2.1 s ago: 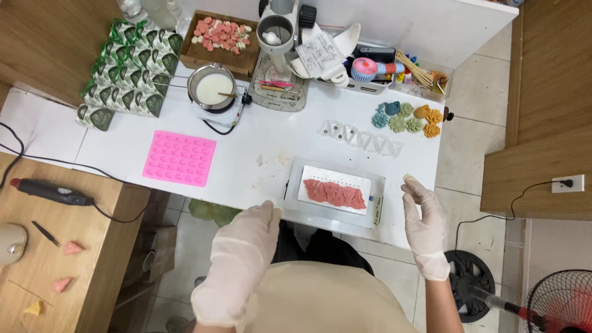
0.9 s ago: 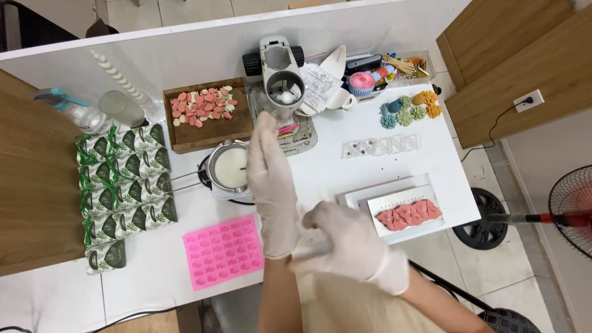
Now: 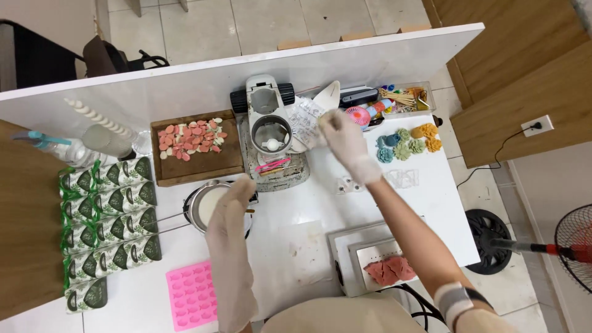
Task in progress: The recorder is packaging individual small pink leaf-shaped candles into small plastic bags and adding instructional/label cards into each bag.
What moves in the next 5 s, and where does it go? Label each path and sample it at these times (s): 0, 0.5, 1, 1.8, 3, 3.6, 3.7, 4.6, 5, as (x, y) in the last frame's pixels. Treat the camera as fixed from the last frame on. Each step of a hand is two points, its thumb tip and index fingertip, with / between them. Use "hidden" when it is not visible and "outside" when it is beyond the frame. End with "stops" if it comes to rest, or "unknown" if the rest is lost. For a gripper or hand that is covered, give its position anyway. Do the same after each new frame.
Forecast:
stack of printed plastic bags: (305, 122) (317, 116) (352, 106) (455, 187) (416, 195) (427, 195) stops
left hand: (232, 202)/(242, 182) (288, 249)/(288, 233) (303, 200)/(308, 196) (286, 217)/(298, 213) (379, 285)/(365, 268) (362, 206)/(355, 165) (352, 204)/(344, 164) (392, 247)/(366, 229) (430, 264)/(407, 243)
right hand: (321, 121)/(322, 124) (320, 117)/(336, 110) (357, 108)/(359, 103) (460, 194)/(459, 192) (431, 187)/(443, 173) (398, 194)/(394, 160) (395, 190)/(394, 157) (436, 214)/(430, 200) (427, 216)/(422, 208)

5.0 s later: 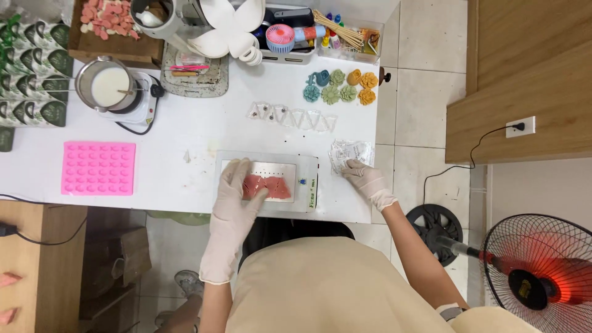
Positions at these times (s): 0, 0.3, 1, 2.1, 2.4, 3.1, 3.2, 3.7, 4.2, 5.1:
small printed plastic bag: hidden (342, 158) (212, 168) (203, 191) (194, 184) (143, 205) (142, 204) (155, 209) (143, 224) (166, 192)
left hand: (261, 190)/(242, 159) (271, 193)/(256, 160) (209, 178)/(213, 160) (205, 198)/(213, 187) (181, 190)/(148, 181) (173, 205)/(133, 195) (166, 211)/(122, 191) (171, 224)/(153, 205) (159, 229)/(125, 213) (165, 204)/(119, 157)
right hand: (345, 176)/(344, 168) (360, 150)/(357, 145) (274, 168)/(292, 144) (223, 178)/(222, 170) (238, 165)/(233, 165) (167, 209)/(168, 203) (163, 216)/(164, 209) (167, 227)/(165, 220) (151, 248)/(152, 240) (189, 195)/(188, 178)

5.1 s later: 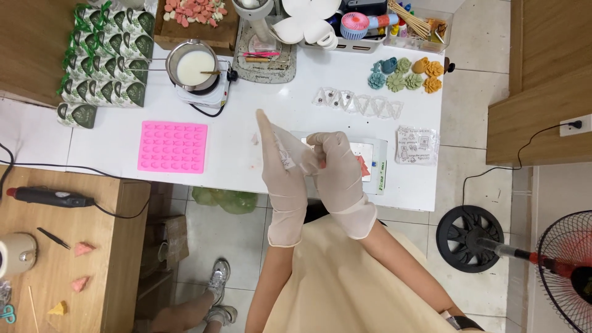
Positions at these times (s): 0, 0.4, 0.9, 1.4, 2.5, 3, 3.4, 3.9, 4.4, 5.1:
small printed plastic bag: (292, 151) (290, 142) (288, 126) (299, 128) (307, 138) (313, 141) (291, 134) (310, 128) (318, 123) (339, 145)
pink leaf-shaped candle: (364, 168) (364, 168) (364, 168) (364, 168) (364, 168) (364, 168) (364, 168) (365, 166) (348, 147) (337, 146)
left hand: (289, 163)/(267, 112) (289, 158)/(247, 111) (299, 131)/(254, 105) (295, 122)/(278, 90) (282, 118)/(296, 101) (293, 123)/(299, 105) (264, 118)/(290, 103) (279, 112)/(305, 93) (290, 119)/(309, 80) (316, 156)/(309, 114)
right hand: (307, 156)/(311, 139) (316, 154)/(312, 135) (312, 148)/(312, 135) (312, 148)/(318, 129) (319, 138)/(323, 130) (333, 148)/(340, 126) (366, 185)/(367, 146) (363, 180)/(368, 148) (339, 168)/(361, 129) (350, 163)/(357, 142)

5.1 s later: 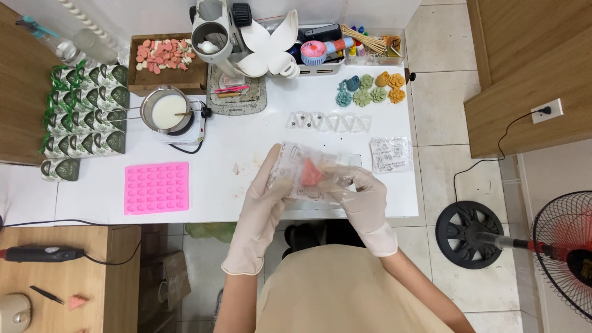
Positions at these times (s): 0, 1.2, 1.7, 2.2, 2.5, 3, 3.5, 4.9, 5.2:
small printed plastic bag: (310, 173) (309, 191) (321, 172) (314, 169) (314, 166) (317, 184) (326, 174) (264, 146) (254, 133)
pink leaf-shaped candle: (310, 173) (305, 192) (312, 190) (308, 187) (309, 187) (314, 190) hidden (266, 148) (254, 134)
left hand: (288, 186)/(279, 147) (290, 181)/(302, 164) (257, 184)/(309, 163) (287, 170)/(297, 169) (294, 170)/(300, 164) (292, 179)/(299, 165) (294, 174)/(316, 177) (270, 158)/(266, 149) (258, 137)/(255, 135)
right hand: (323, 188)/(326, 168) (352, 184)/(355, 146) (347, 167)/(345, 157) (352, 146)/(343, 145) (340, 161)/(339, 154) (343, 167)/(333, 165) (352, 161)/(352, 166) (308, 135)/(299, 128) (340, 126)/(336, 122)

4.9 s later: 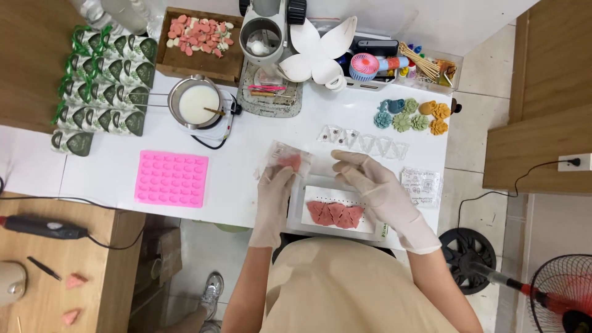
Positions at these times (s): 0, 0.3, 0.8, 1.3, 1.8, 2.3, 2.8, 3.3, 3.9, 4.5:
small printed plastic bag: (289, 160) (272, 130) (272, 124) stops
small printed plastic bag: hidden hidden hidden hidden hidden (423, 188) (432, 187) (406, 202) (355, 197) (330, 184)
pink leaf-shaped candle: (290, 162) (272, 130) (272, 124) stops
left hand: (292, 171)/(288, 159) (275, 132)/(272, 129) (272, 127)/(263, 126) (277, 140)/(265, 135) (276, 182)/(269, 173) (305, 181)/(300, 169) (398, 202)/(372, 162) (406, 210)/(401, 195) (358, 202)/(315, 192) (333, 203)/(299, 178)
right hand: (347, 172)/(337, 157) (384, 167)/(376, 157) (407, 191)/(399, 181) (375, 220)/(378, 191) (428, 205)/(424, 187) (413, 207)/(413, 200) (457, 183)/(451, 182) (432, 212)/(441, 195) (397, 194)/(389, 191) (355, 223)/(354, 211)

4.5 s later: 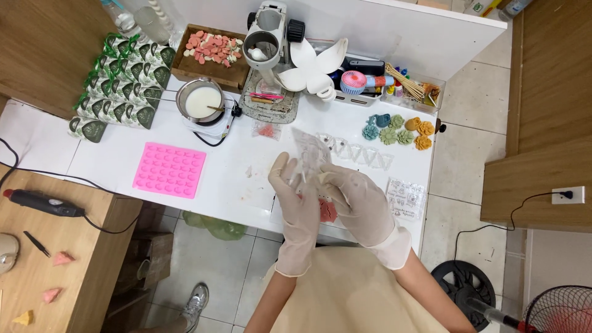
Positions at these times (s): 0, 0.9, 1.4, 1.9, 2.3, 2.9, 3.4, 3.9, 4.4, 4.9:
small printed plastic bag: (310, 159) (305, 166) (318, 169) (320, 174) (318, 175) (291, 164) (301, 163) (309, 166) (330, 179) (313, 193)
pink leaf-shaped candle: hidden hidden hidden hidden hidden (341, 202) (316, 200) (320, 171) (330, 173) (300, 183)
left hand: (312, 179)/(285, 158) (318, 171)/(281, 132) (308, 187)/(301, 134) (317, 183)/(317, 152) (306, 164)/(307, 142) (267, 153)/(285, 137) (280, 157)/(288, 134) (291, 168)/(288, 133) (297, 169)/(314, 151) (288, 181)/(297, 168)
right hand: (329, 192)/(327, 178) (321, 187)/(326, 176) (332, 171)/(336, 162) (336, 169)/(341, 163) (333, 172)/(338, 164) (339, 217)/(343, 189) (315, 219)/(325, 183) (325, 191)/(328, 175) (335, 193)/(345, 174) (323, 210)/(307, 194)

